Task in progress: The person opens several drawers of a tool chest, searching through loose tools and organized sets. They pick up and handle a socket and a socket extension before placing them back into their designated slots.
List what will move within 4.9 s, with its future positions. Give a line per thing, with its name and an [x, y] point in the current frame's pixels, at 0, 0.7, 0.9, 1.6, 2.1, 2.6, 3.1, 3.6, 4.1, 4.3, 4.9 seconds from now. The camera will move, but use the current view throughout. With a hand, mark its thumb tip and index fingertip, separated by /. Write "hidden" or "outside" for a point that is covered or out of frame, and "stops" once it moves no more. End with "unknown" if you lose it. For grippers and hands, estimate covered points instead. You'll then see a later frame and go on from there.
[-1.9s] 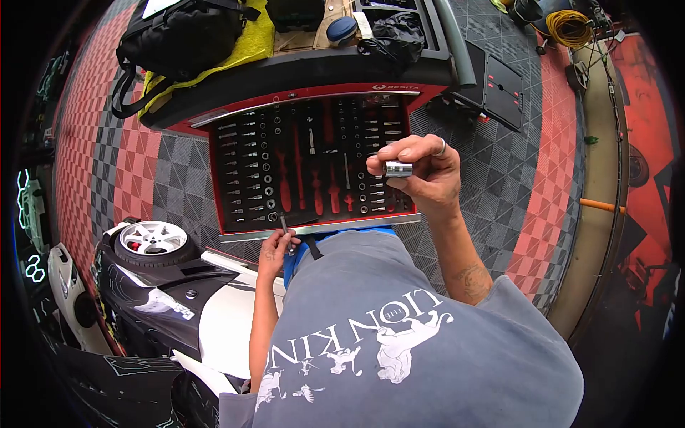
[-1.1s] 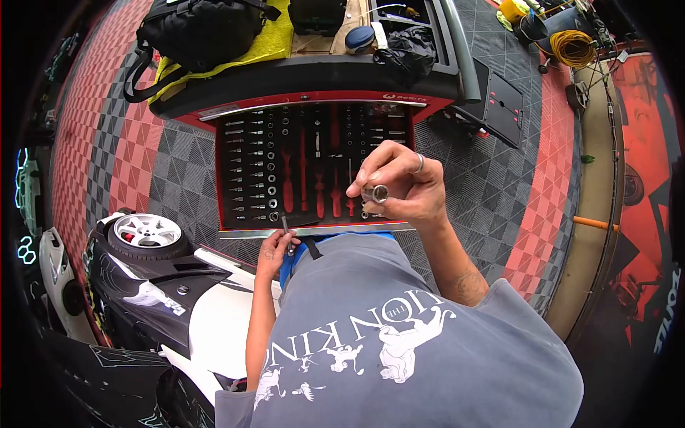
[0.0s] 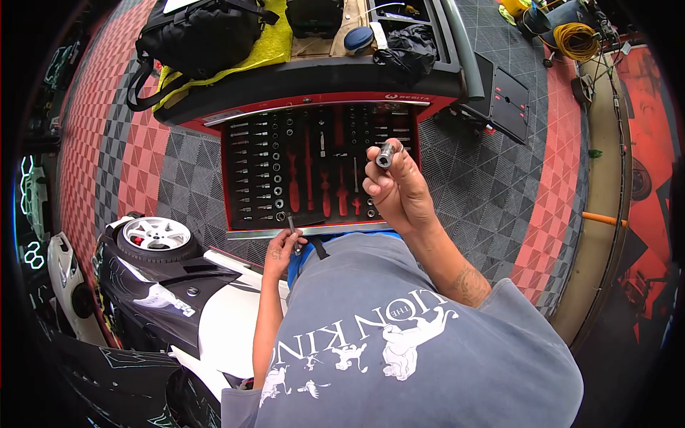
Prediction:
chrome socket: [385, 156] [358, 166] [349, 175] [405, 186] [408, 184] [394, 198] stops
socket extension bar: [293, 230] [297, 212] [305, 213] [328, 193] [292, 194] [297, 198] [341, 188] [342, 191] [342, 192] [342, 191] [328, 194]
left hand: [296, 231]/[301, 230] [300, 221]/[305, 219] [307, 223]/[311, 220] [333, 194]/[324, 197] [299, 193]/[290, 196] [302, 197]/[297, 198] [339, 195]/[333, 188] [342, 200]/[337, 186] [344, 184]/[335, 180] [343, 181]/[337, 184] [329, 186]/[327, 195]
right hand: [402, 153]/[392, 144] [366, 168]/[357, 150] [357, 174]/[349, 160] [406, 188]/[408, 181] [409, 186]/[411, 180] [393, 199]/[396, 193] stops

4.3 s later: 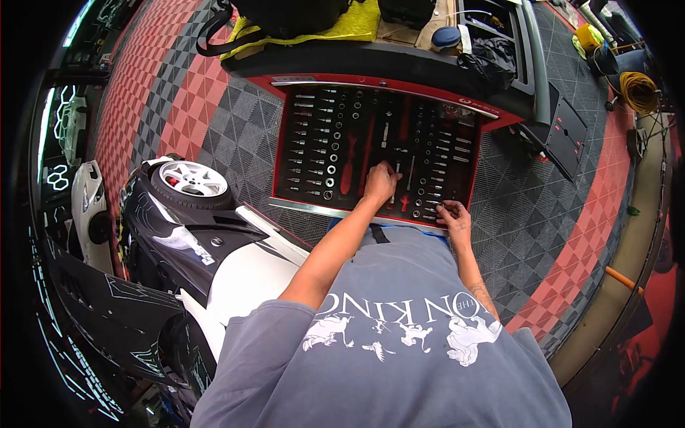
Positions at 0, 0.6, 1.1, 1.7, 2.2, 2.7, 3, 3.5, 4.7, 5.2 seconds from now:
chrome socket: [441, 204] [443, 203] [443, 203] [443, 203] [437, 172] [431, 175] [432, 177] [432, 177] [427, 179] [427, 180]
socket extension bar: [395, 182] [381, 182] [372, 180] [380, 181] stops
left hand: [398, 173]/[391, 173] [384, 174]/[380, 182] [376, 173]/[369, 180] [382, 183]/[373, 187] [364, 192]/[359, 197] [362, 193]/[358, 198] [362, 194]/[358, 199] [362, 195]/[358, 200] stops
right hand: [440, 205]/[443, 200] [441, 204]/[444, 199] [441, 204]/[445, 200] [440, 204]/[443, 199] [434, 175]/[439, 168] [428, 178]/[432, 170] [431, 183]/[435, 173] [429, 178]/[435, 176] [425, 180]/[432, 178] [424, 181]/[432, 179]

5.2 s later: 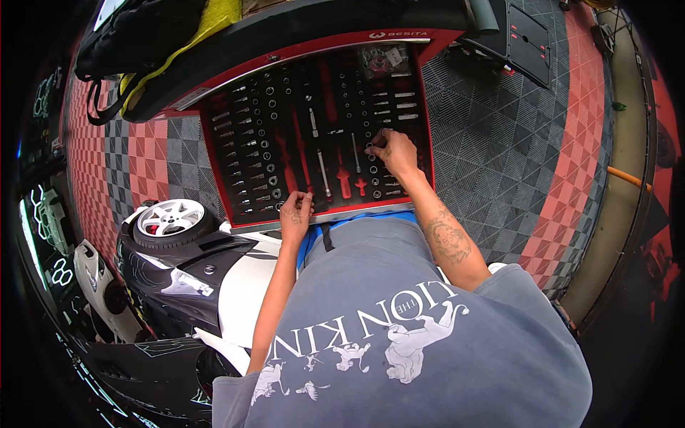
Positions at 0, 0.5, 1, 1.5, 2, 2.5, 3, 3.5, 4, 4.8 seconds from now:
chrome socket: [369, 148] [369, 147] [370, 144] [370, 144] [370, 144] [370, 144] [370, 144] [369, 144] [369, 144] [335, 174]
right hand: [370, 148]/[379, 142] [371, 149]/[379, 142] [393, 167]/[391, 159] [393, 179]/[391, 173] [391, 167]/[382, 156] [386, 163]/[374, 148] [377, 145]/[368, 139] [371, 142]/[375, 140] [369, 145]/[370, 140] [335, 180]/[337, 170]

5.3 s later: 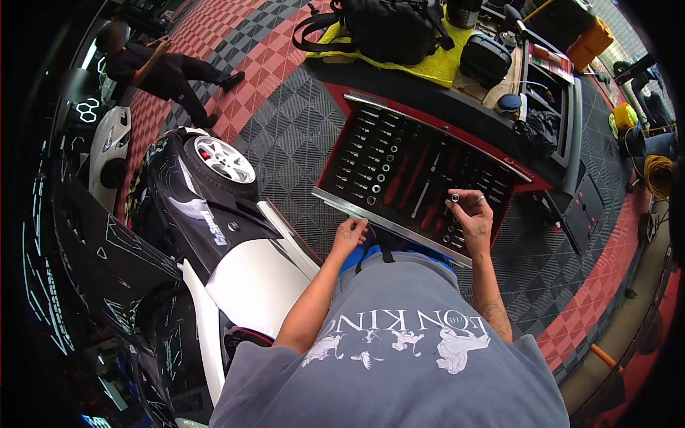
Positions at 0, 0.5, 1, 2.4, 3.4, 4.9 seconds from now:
chrome socket: [455, 198] [461, 204] [471, 208] [490, 222] hidden hidden
red drawer of sockets: [421, 180] [422, 178] [422, 173] [431, 157] [433, 146] [442, 134]
left hand: [366, 218]/[366, 223] [376, 208]/[375, 216] [383, 195]/[383, 200] [398, 161]/[397, 164] [363, 297]/[364, 300] [362, 313]/[361, 315]
right hand: [453, 202]/[456, 194] [457, 208]/[461, 200] [466, 213]/[473, 202] [492, 218]/[487, 217] [475, 163]/[475, 166] [469, 167]/[466, 173]

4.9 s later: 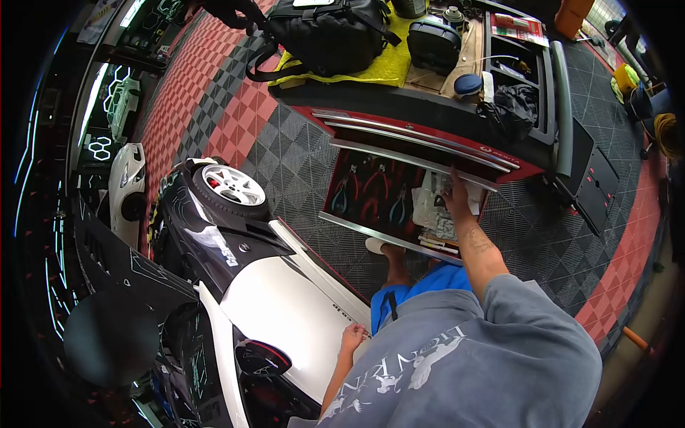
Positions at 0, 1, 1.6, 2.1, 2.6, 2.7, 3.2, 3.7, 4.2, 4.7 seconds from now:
red drawer of pliers: [398, 201] [398, 201] [386, 235] hidden hidden hidden hidden hidden hidden hidden
red drawer of wrenches: [412, 158] [406, 190] [404, 193] [403, 195] [404, 200] stops
left hand: [363, 322]/[363, 324] [365, 273]/[363, 274] [366, 215]/[369, 222] [363, 221]/[368, 230] [360, 230]/[366, 240] [360, 232]/[365, 241] [357, 240]/[364, 249] [356, 243]/[362, 251] [356, 243]/[362, 249] [357, 239]/[362, 245]
right hand: [452, 165]/[452, 172] [434, 233]/[435, 240] [478, 243]/[476, 253] [471, 253]/[470, 265] [466, 264]/[467, 274] [465, 265]/[466, 275] [461, 272]/[464, 282] [458, 277]/[465, 283] [459, 277]/[468, 281] [459, 274]/[469, 278]

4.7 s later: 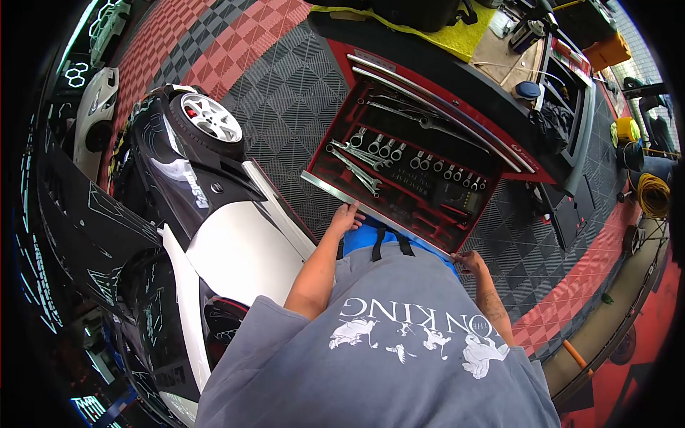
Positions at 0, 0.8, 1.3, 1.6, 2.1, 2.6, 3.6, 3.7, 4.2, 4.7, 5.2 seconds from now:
right hand: [451, 252]/[457, 258] [450, 254]/[454, 261] [452, 251]/[458, 259] [451, 252]/[457, 256] [451, 253]/[458, 257] [451, 253]/[456, 258] [479, 204]/[480, 188] [472, 210]/[474, 192] [479, 209]/[484, 183] [474, 185]/[481, 186] [470, 186]/[477, 189]

